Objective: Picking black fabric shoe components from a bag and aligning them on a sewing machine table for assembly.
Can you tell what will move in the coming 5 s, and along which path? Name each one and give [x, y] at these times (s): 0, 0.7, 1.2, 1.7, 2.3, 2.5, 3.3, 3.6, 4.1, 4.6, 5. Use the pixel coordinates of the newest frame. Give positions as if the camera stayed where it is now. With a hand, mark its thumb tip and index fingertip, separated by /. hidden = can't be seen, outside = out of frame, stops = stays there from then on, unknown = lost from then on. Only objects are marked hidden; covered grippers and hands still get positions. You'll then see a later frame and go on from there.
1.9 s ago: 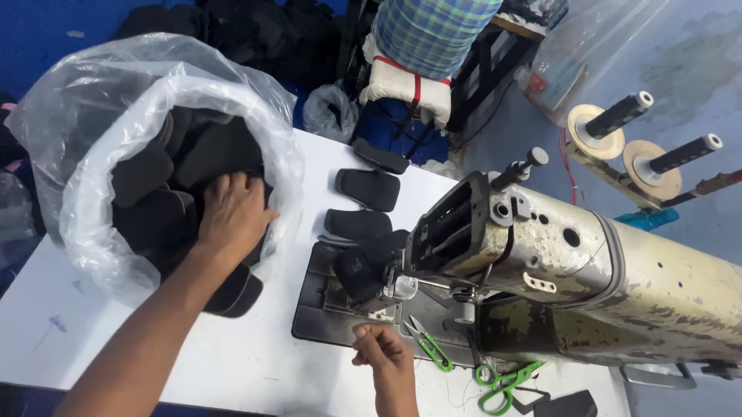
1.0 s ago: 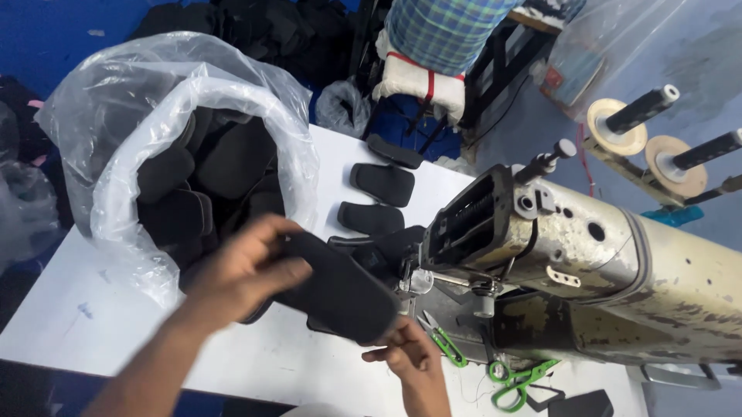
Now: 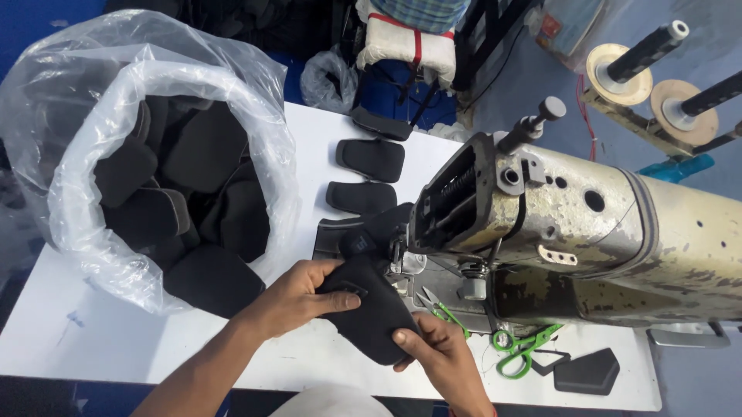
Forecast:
black fabric shoe piece: [369, 310] [376, 291] [370, 271] [371, 236] [348, 247] [344, 260] [372, 248] [365, 240] [379, 233] stops
black fabric shoe piece: [148, 218] [148, 218] [148, 218] [148, 218] [148, 218] [148, 218] [148, 218] [148, 218] [148, 218] [152, 213] [228, 251]
left hand: [357, 302]/[365, 290] [380, 262]/[378, 262] [382, 246]/[385, 240] [388, 215]/[386, 205] [337, 244]/[339, 232] [327, 271]/[332, 255] [362, 270]/[365, 269] [357, 265]/[357, 260] [246, 212]/[215, 175] [206, 224]/[197, 204] [253, 296]/[255, 279]
right hand: [398, 331]/[391, 335] [395, 311]/[387, 312] [385, 297]/[373, 309] [373, 269]/[358, 275] [390, 275]/[373, 285] [385, 277]/[370, 282] [387, 292]/[382, 304] [382, 288]/[379, 305] [375, 301]/[363, 308] [347, 314]/[335, 318] [363, 312]/[335, 309]

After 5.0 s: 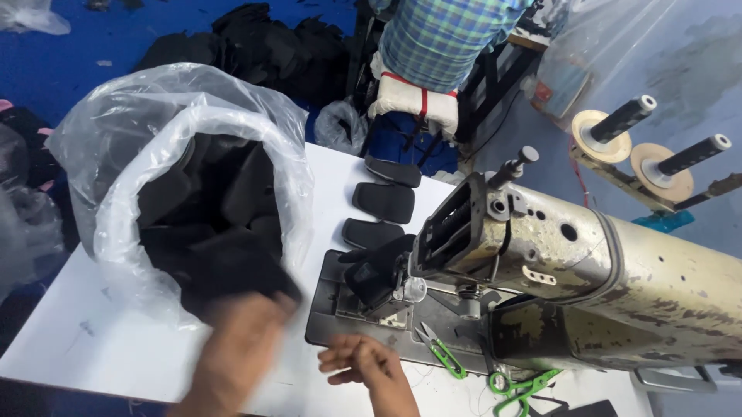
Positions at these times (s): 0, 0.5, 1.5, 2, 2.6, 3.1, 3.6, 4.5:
black fabric shoe piece: [241, 273] [357, 347] [383, 316] [378, 298] [380, 262] [356, 279] [370, 303] [383, 260]
left hand: [261, 316]/[265, 300] [355, 335]/[358, 305] [389, 288]/[384, 284] [388, 276]/[388, 268] [387, 244]/[384, 230] [344, 278]/[346, 267] [362, 327]/[367, 323] [374, 261]/[368, 250]
right hand: [361, 342]/[334, 338] [377, 375]/[381, 336] [408, 330]/[395, 333] [389, 322]/[375, 332] [384, 300]/[373, 315] [393, 302]/[379, 310] [400, 311]/[392, 309] [369, 319]/[363, 329]

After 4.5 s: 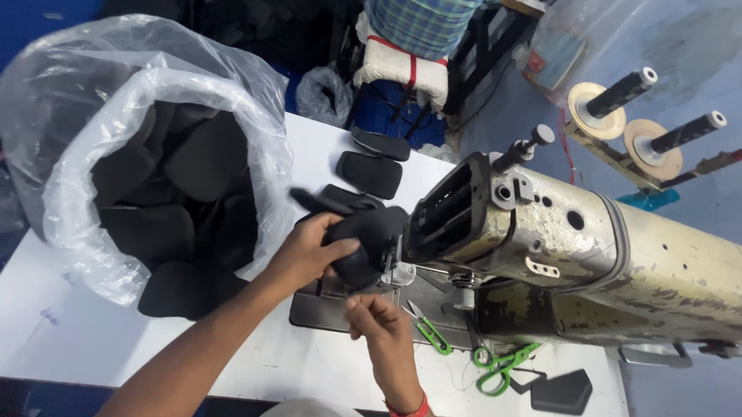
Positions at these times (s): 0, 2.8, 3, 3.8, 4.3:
black fabric shoe piece: hidden [180, 221] [250, 300] [352, 321] [352, 324]
left hand: [357, 243]/[350, 232] [176, 237]/[175, 224] [237, 289]/[245, 278] [338, 306]/[348, 292] [348, 305]/[353, 294]

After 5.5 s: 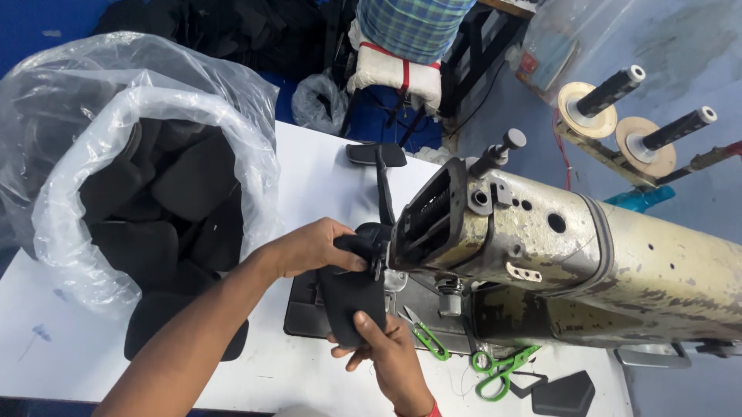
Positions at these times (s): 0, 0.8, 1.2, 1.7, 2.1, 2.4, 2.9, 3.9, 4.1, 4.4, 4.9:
black fabric shoe piece: [352, 292] [357, 256] [327, 265] [322, 295] [345, 287] [350, 272] [363, 254] stops
black fabric shoe piece: [168, 324] [168, 324] [168, 324] [168, 324] [168, 324] [168, 324] [168, 324] [257, 345] [326, 350] [333, 345] [338, 326]
left hand: [362, 268]/[370, 260] [367, 237]/[370, 229] [327, 256]/[334, 238] [311, 313]/[318, 296] [340, 307]/[345, 295] [343, 288]/[345, 279] [354, 253]/[347, 234] [246, 354]/[258, 324] [285, 351]/[316, 329] [313, 318]/[337, 289] [329, 306]/[337, 290]
right hand: [361, 313]/[343, 325] [350, 286]/[333, 292] [365, 292]/[350, 303] [364, 295]/[351, 300] [366, 322]/[360, 321] [366, 308]/[359, 319] [344, 327]/[338, 335] [361, 352]/[332, 365] [375, 346]/[354, 334] [378, 360]/[372, 339] [401, 345]/[379, 339]

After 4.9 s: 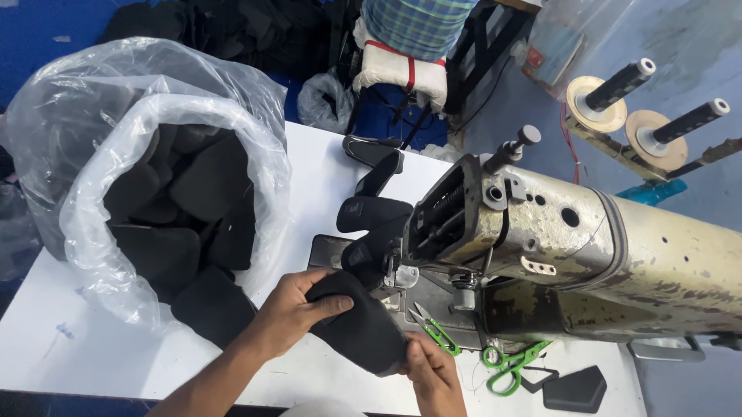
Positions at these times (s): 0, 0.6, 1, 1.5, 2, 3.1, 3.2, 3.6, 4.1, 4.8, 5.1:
black fabric shoe piece: [357, 323] [379, 297] [377, 290] [376, 283] [375, 254] [362, 292] [363, 287] [367, 267] [377, 247] stops
black fabric shoe piece: [215, 306] [215, 306] [215, 306] [215, 306] [215, 306] [215, 306] [215, 306] [215, 306] [215, 306] [280, 318] [352, 328]
left hand: [348, 304]/[355, 288] [377, 277]/[374, 274] [382, 263]/[377, 258] [389, 255]/[389, 246] [380, 233]/[381, 223] [354, 313]/[361, 306] [355, 306]/[361, 301] [364, 287]/[368, 280] [358, 247]/[346, 232] [256, 306]/[255, 287] [311, 305]/[335, 290]
right hand: [416, 343]/[394, 338] [396, 321]/[392, 327] [385, 313]/[376, 321] [379, 303]/[364, 311] [376, 289]/[359, 296] [387, 309]/[380, 304] [383, 316]/[376, 314] [388, 305]/[380, 319] [366, 321]/[357, 331] [362, 335]/[336, 349] [384, 351]/[371, 336]

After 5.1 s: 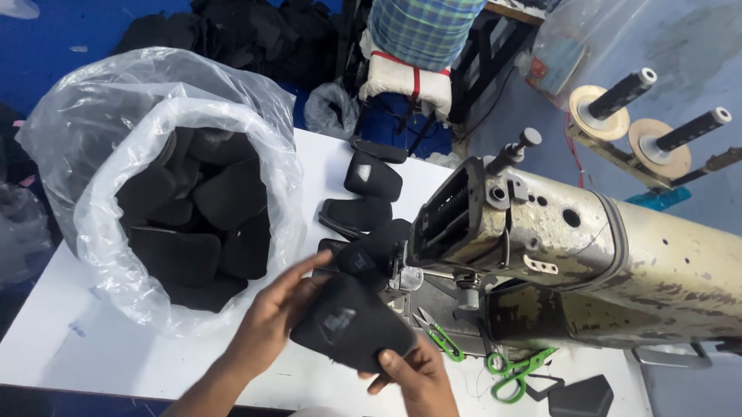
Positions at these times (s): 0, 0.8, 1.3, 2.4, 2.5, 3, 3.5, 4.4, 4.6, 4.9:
black fabric shoe piece: [351, 326] [383, 298] [384, 295] [357, 252] [346, 261] [354, 298] [367, 281] [378, 264] stops
black fabric shoe piece: [230, 193] [230, 193] [230, 193] [230, 193] [230, 193] [230, 193] [230, 193] [230, 193] [223, 203] [264, 268]
left hand: [313, 306]/[336, 292] [377, 279]/[380, 278] [380, 268]/[376, 269] [358, 240]/[366, 218] [343, 251]/[351, 229] [342, 316]/[348, 300] [364, 299]/[368, 293] [296, 204]/[286, 193] [234, 215]/[213, 188] [257, 277]/[253, 260]
right hand: [384, 354]/[372, 340] [404, 317]/[397, 322] [398, 312]/[390, 320] [384, 292]/[370, 300] [388, 291]/[372, 299] [391, 296]/[380, 299] [384, 316]/[381, 316] [365, 342]/[364, 350] [360, 350]/[359, 357] [365, 345]/[353, 353]

